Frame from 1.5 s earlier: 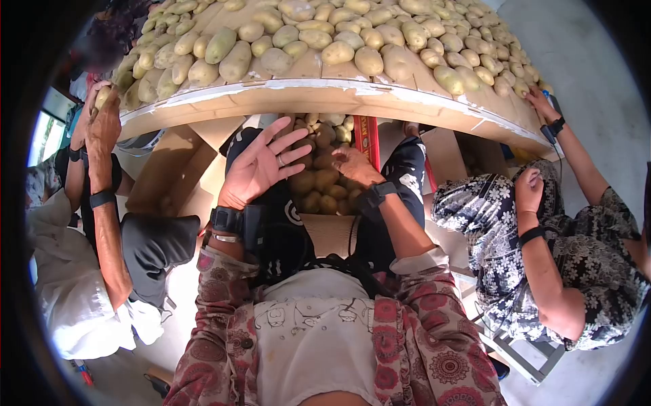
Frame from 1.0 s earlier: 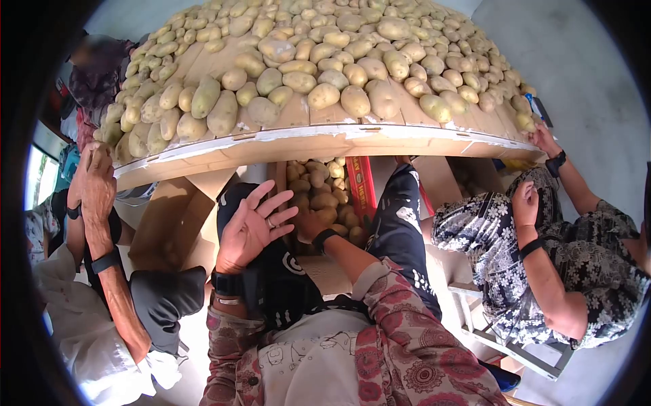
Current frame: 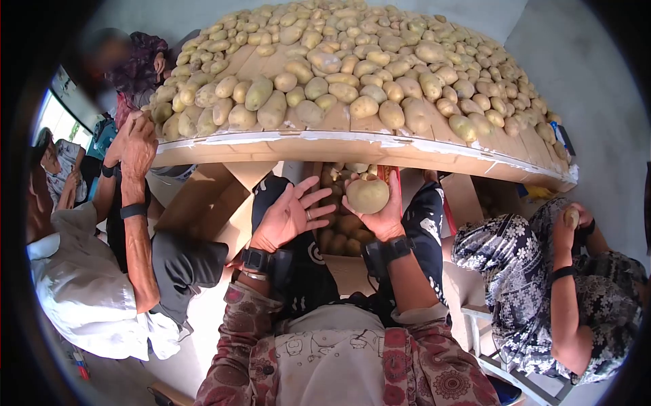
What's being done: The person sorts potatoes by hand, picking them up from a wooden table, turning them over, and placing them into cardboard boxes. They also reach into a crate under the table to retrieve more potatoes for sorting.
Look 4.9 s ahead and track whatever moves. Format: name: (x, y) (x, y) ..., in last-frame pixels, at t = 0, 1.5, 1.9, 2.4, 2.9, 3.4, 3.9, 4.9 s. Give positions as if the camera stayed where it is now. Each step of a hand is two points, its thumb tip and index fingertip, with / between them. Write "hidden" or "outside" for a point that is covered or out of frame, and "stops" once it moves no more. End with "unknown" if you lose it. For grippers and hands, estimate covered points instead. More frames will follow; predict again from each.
large pale greenish potato: (367, 195) (352, 215) (341, 217) (316, 214) (320, 204) (333, 207) (343, 210) (456, 103)
left hand: (288, 182)/(319, 180) (343, 202)/(358, 206) (325, 207)/(351, 205) (309, 185)/(335, 187) (304, 208)/(326, 187) (313, 197)/(333, 195) (319, 193)/(340, 189) (327, 201)/(341, 192)
right hand: (393, 173)/(369, 174) (367, 195)/(362, 198) (376, 171)/(348, 185) (313, 207)/(317, 181) (417, 169)/(416, 190) (486, 237)/(477, 210) (336, 227)/(340, 192) (449, 109)/(466, 90)

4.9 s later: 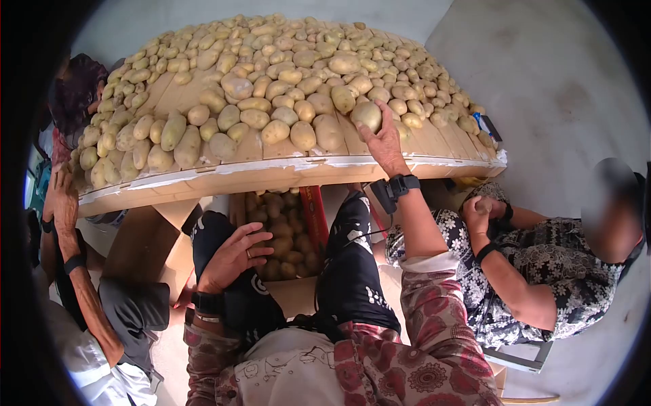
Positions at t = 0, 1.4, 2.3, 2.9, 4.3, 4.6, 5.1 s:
large pale greenish potato: (366, 117) (352, 125) stops
left hand: (247, 237)/(260, 225) (266, 241)/(277, 229) (259, 245)/(270, 234) (261, 247)/(269, 236) (262, 258)/(271, 239) (265, 264)/(268, 236) (261, 234)/(267, 226)
right hand: (359, 124)/(376, 101) (318, 227)/(320, 225) (288, 212)/(288, 216) (287, 129)/(290, 151) outside (263, 79)/(276, 52) (245, 223)/(242, 201)

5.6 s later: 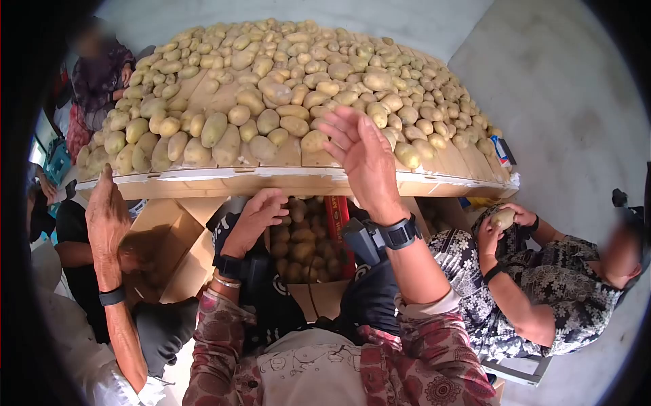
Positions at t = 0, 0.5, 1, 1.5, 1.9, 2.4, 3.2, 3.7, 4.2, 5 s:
greyish oval potato: (262, 149) (262, 149) (262, 149) (259, 146) (329, 208) (392, 222) hidden hidden hidden hidden
left hand: (278, 203)/(282, 193) (281, 203)/(287, 197) (281, 211)/(286, 199) (276, 210)/(286, 202) (284, 208)/(294, 201) (281, 200)/(292, 192) (245, 204)/(257, 191) (251, 202)/(262, 190) (256, 200)/(266, 188) (268, 199)/(277, 189)
right hand: (367, 117)/(338, 110) (292, 188)/(288, 175) (269, 197)/(266, 189) (255, 160)/(255, 137) (342, 193)/(322, 187) (410, 207)/(391, 205) (359, 208)/(348, 208) (366, 212)/(360, 209) (281, 302)/(249, 279) (334, 158)/(343, 135)

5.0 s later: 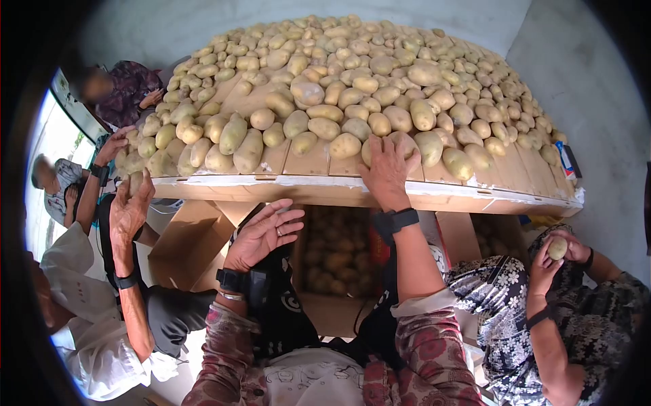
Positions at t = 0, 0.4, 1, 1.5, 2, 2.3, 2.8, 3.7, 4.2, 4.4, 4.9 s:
oblong tan potato: (373, 150) (384, 145) (411, 164) (358, 170) (220, 311) (296, 231) (301, 226) (313, 254) hidden hidden hidden
left hand: (275, 214)/(289, 202) (276, 216)/(291, 204) (320, 221)/(332, 211) (311, 216)/(324, 207) (316, 216)/(326, 207) (303, 223)/(317, 209) (292, 208)/(311, 198) (327, 258)/(325, 246) (323, 272)/(320, 261) (330, 275)/(326, 269) (299, 205)/(306, 198)
right hand: (363, 166)/(373, 138) (382, 149)/(400, 126) (435, 150)/(407, 145) (363, 173)/(357, 148) (211, 328)/(187, 280) (287, 232)/(281, 210) (310, 209)/(300, 201) (473, 166)/(459, 166) (484, 171)/(464, 170) (464, 153)/(450, 153) (385, 164)/(414, 139)

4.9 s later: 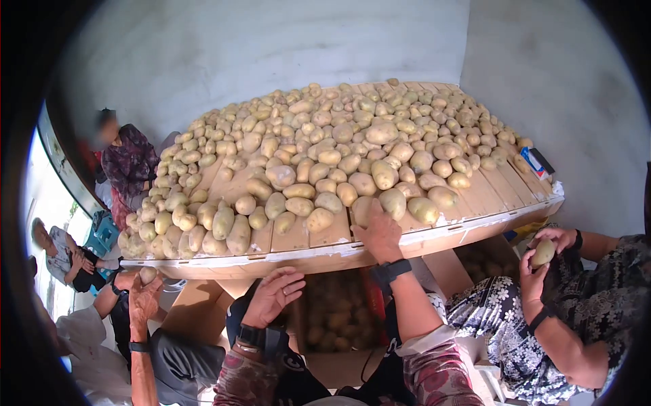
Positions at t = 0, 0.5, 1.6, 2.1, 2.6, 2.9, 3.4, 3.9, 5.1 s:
large tan potato: (365, 211) (387, 212) (306, 282) (316, 298) (335, 322) (326, 334) hidden hidden hidden
speckled yellow oval potato: (319, 219) (319, 219) (319, 219) (319, 219) (319, 219) (319, 219) (319, 219) (319, 219) (353, 242)
left hand: (287, 277)/(292, 270) (288, 278)/(291, 273) (277, 265)/(297, 265) (295, 274)/(305, 279) (257, 273)/(261, 269) (252, 273)/(256, 269) (271, 270)/(274, 268) (269, 267)/(271, 265) (302, 266)/(309, 269)
right hand: (355, 229)/(376, 201) (408, 213)/(386, 206) (332, 251)/(323, 252) (312, 300)/(309, 277) (328, 326)/(333, 305) (322, 335)/(335, 321) (327, 325)/(336, 326) (299, 303)/(297, 295) (346, 222)/(342, 229)

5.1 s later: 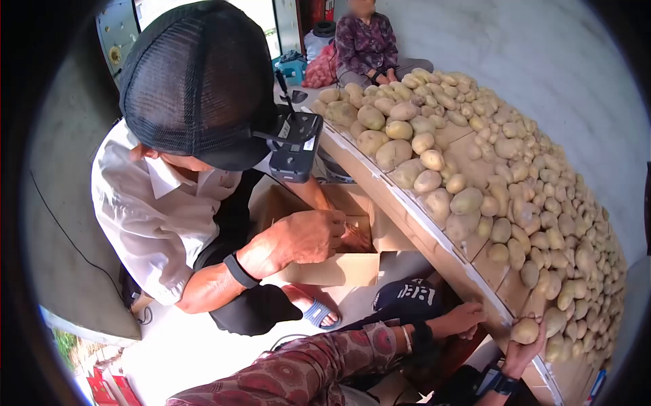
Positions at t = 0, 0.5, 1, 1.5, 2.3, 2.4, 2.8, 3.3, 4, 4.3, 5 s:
speckled yellow oval potato: (525, 331) (476, 336) (451, 349) (426, 365) hidden hidden hidden hidden hidden hidden hidden
small yellow-green potato: (498, 254) (498, 254) (498, 254) (498, 254) (498, 254) (498, 254) (496, 251) (523, 329) (474, 367) (462, 346) (465, 339)
left hand: (488, 310)/(485, 315) (491, 327)/(484, 342) (477, 321)/(483, 318) (460, 295)/(463, 292) (466, 294)/(467, 292) (460, 283)/(461, 282) (454, 272)/(455, 272) (454, 270)/(455, 270) (479, 329)/(478, 331) (482, 343)/(473, 355) (483, 357)/(480, 346)
right hand: (544, 320)/(538, 322) (510, 335)/(503, 319) (470, 345)/(462, 335) (427, 363)/(426, 363) (451, 342)/(454, 335) (466, 331)/(473, 321) (488, 254)/(504, 248) (540, 329)/(524, 314) (507, 357)/(495, 363) (491, 339)/(488, 333) (487, 337)/(473, 333)

